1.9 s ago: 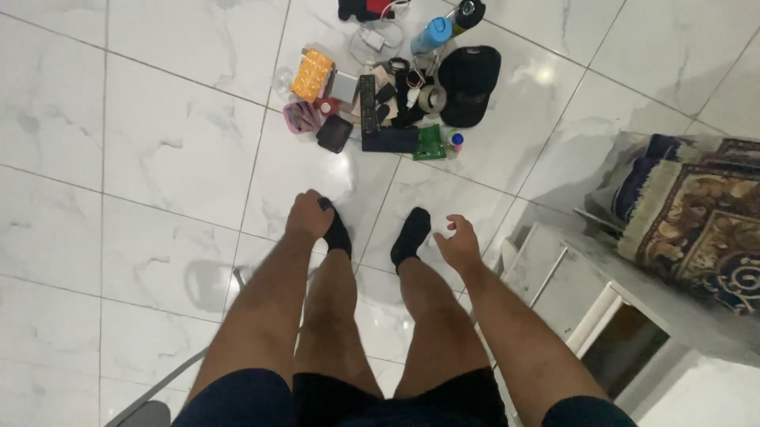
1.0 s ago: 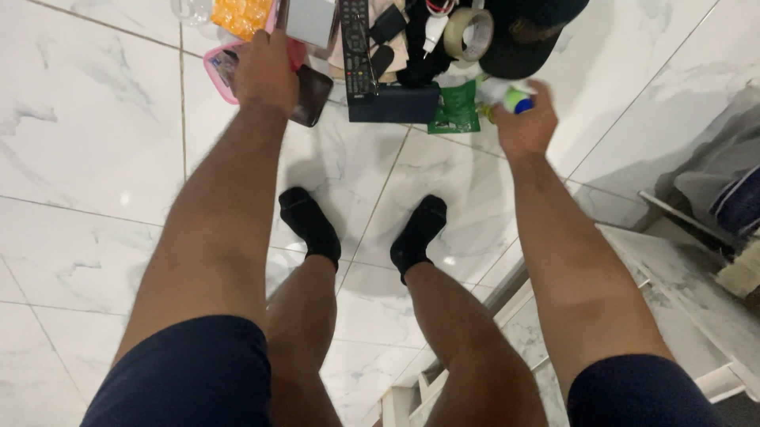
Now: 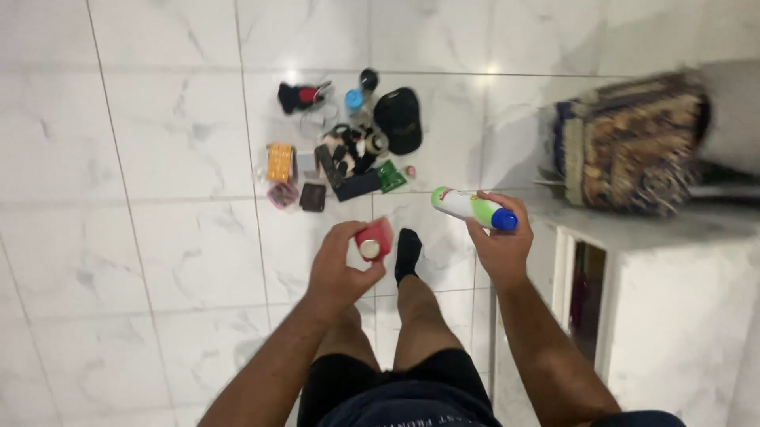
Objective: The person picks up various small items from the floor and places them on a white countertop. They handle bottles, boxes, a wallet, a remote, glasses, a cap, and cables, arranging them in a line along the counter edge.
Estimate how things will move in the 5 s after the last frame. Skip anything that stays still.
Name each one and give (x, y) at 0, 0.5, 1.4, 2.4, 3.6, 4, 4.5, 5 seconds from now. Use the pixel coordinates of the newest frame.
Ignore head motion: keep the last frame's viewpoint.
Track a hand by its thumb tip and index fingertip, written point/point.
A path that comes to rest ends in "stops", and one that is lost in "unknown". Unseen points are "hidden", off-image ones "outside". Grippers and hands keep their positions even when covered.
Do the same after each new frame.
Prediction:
white and green bottle with blue cap: (473, 209) outside outside outside outside stops
red bottle with silver cap: (374, 240) outside outside outside outside outside outside outside
left hand: (375, 260)/(365, 226) outside outside outside outside outside outside outside
right hand: (463, 218)/(491, 198) outside outside outside outside outside outside outside

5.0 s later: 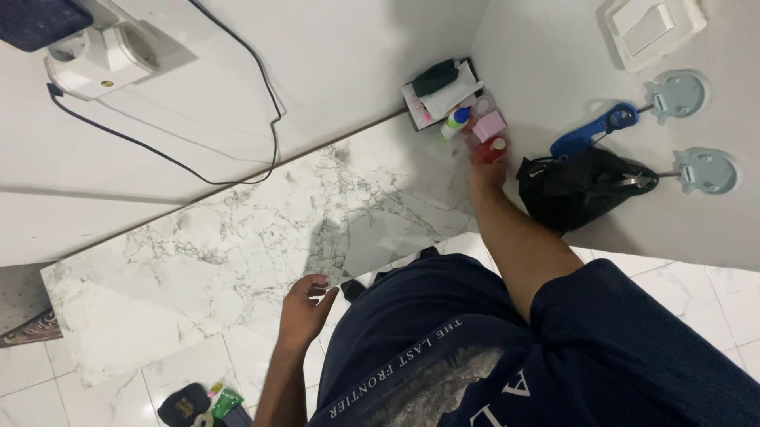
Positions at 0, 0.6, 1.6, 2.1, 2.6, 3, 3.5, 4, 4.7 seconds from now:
left hand: (337, 289)/(325, 281) (336, 297)/(326, 290) outside outside outside outside outside outside outside
right hand: (467, 153)/(487, 154) (456, 122)/(457, 106) (336, 326)/(323, 303) outside/(258, 424) outside outside outside (210, 403)/(206, 395) (201, 411)/(202, 403)

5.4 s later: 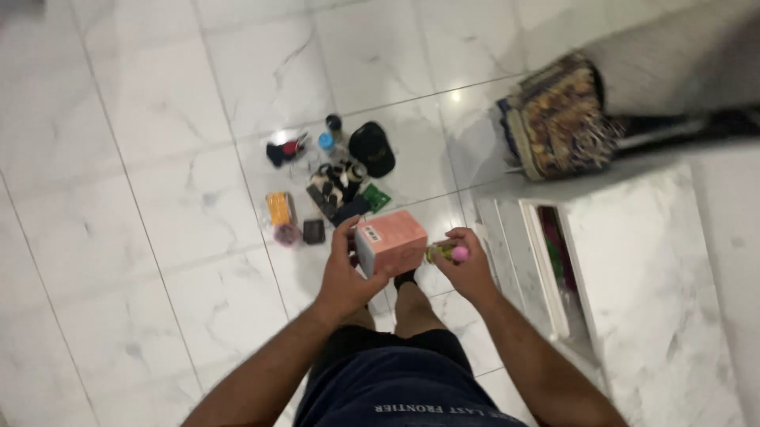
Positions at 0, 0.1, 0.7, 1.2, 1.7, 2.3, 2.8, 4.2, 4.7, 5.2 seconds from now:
small yellow-green bottle with pink cap: (449, 254) (470, 280) outside outside outside outside outside outside stops
peach box with grey top: (391, 243) (420, 258) (609, 422) outside outside outside outside outside outside outside
left hand: (391, 269)/(356, 214) (415, 290)/(394, 224) outside/(650, 394) outside outside outside outside outside outside outside
right hand: (432, 256)/(447, 237) (451, 287)/(469, 259) outside outside outside outside outside outside outside outside

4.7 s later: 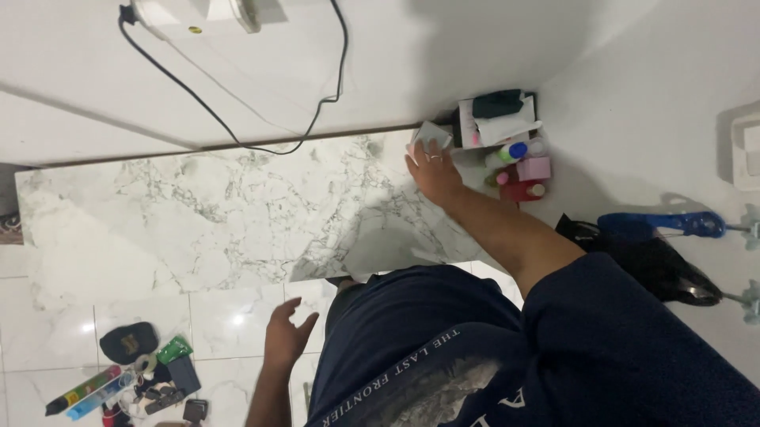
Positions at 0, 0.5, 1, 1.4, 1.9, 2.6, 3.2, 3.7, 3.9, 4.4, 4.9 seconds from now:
peach box with grey top: (430, 141) (440, 124) (445, 122) (443, 126) (431, 145) stops
left hand: (316, 315)/(299, 300) (323, 319)/(308, 305) (330, 334)/(316, 319) (319, 360)/(307, 350) (301, 406)/(306, 387) outside outside outside outside outside outside
right hand: (428, 170)/(410, 153) (440, 151)/(428, 132) (440, 152)/(433, 137) (420, 169)/(413, 150) (410, 233)/(404, 206) (232, 380)/(216, 355) (156, 380)/(158, 358) (83, 419)/(88, 396) outside/(120, 401) outside outside/(133, 424)

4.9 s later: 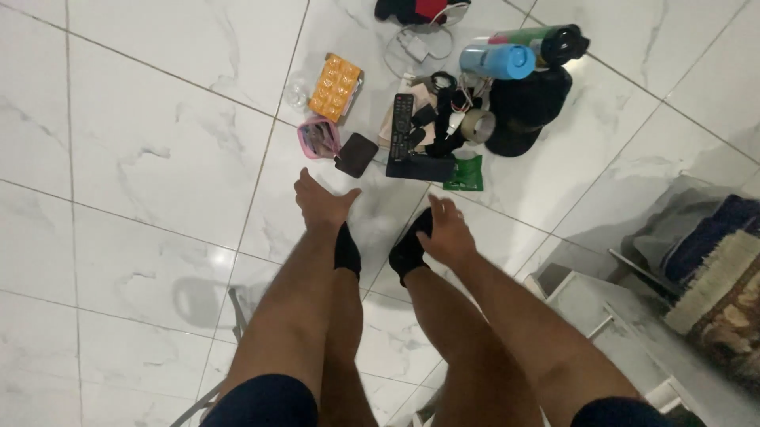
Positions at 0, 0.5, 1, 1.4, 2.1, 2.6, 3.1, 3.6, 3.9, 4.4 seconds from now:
pink cup holding cosmetics: (318, 139) (320, 137) (312, 152) (311, 270) hidden outside outside outside outside outside
box with orange packet on top: (336, 88) (327, 97) (347, 100) (454, 225) outside outside outside outside outside outside
left hand: (360, 189)/(302, 171) (350, 155)/(293, 132) (324, 164)/(281, 140) (333, 318)/(262, 247) unknown
right hand: (417, 233)/(432, 195) (348, 82)/(314, 65) (369, 94)/(348, 68) (466, 249)/(495, 199) outside outside outside outside outside outside

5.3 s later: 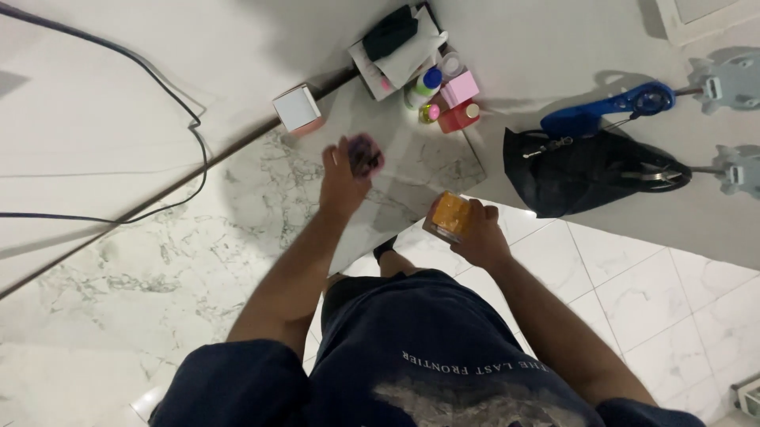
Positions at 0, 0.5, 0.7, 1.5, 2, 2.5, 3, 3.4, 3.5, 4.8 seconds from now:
pink cup holding cosmetics: (365, 155) (348, 92) (340, 79) stops
box with orange packet on top: (448, 217) (457, 235) (461, 236) (436, 231) (338, 205) (264, 139) (261, 134) (263, 136) (268, 141) (268, 141)
left hand: (369, 177)/(341, 138) (359, 118)/(325, 85) (358, 106)/(317, 73) (309, 127)/(274, 111) (341, 217)/(318, 194) (261, 154)/(235, 160) (263, 149)/(244, 161) (271, 161)/(244, 171) (279, 186)/(249, 194) outside
right hand: (453, 243)/(464, 201) (459, 267)/(482, 219) (464, 268)/(486, 220) (443, 261)/(460, 212) (355, 239)/(341, 174) (428, 272)/(439, 230) (474, 309)/(488, 290) (470, 299)/(480, 280) (468, 292)/(476, 272) outside

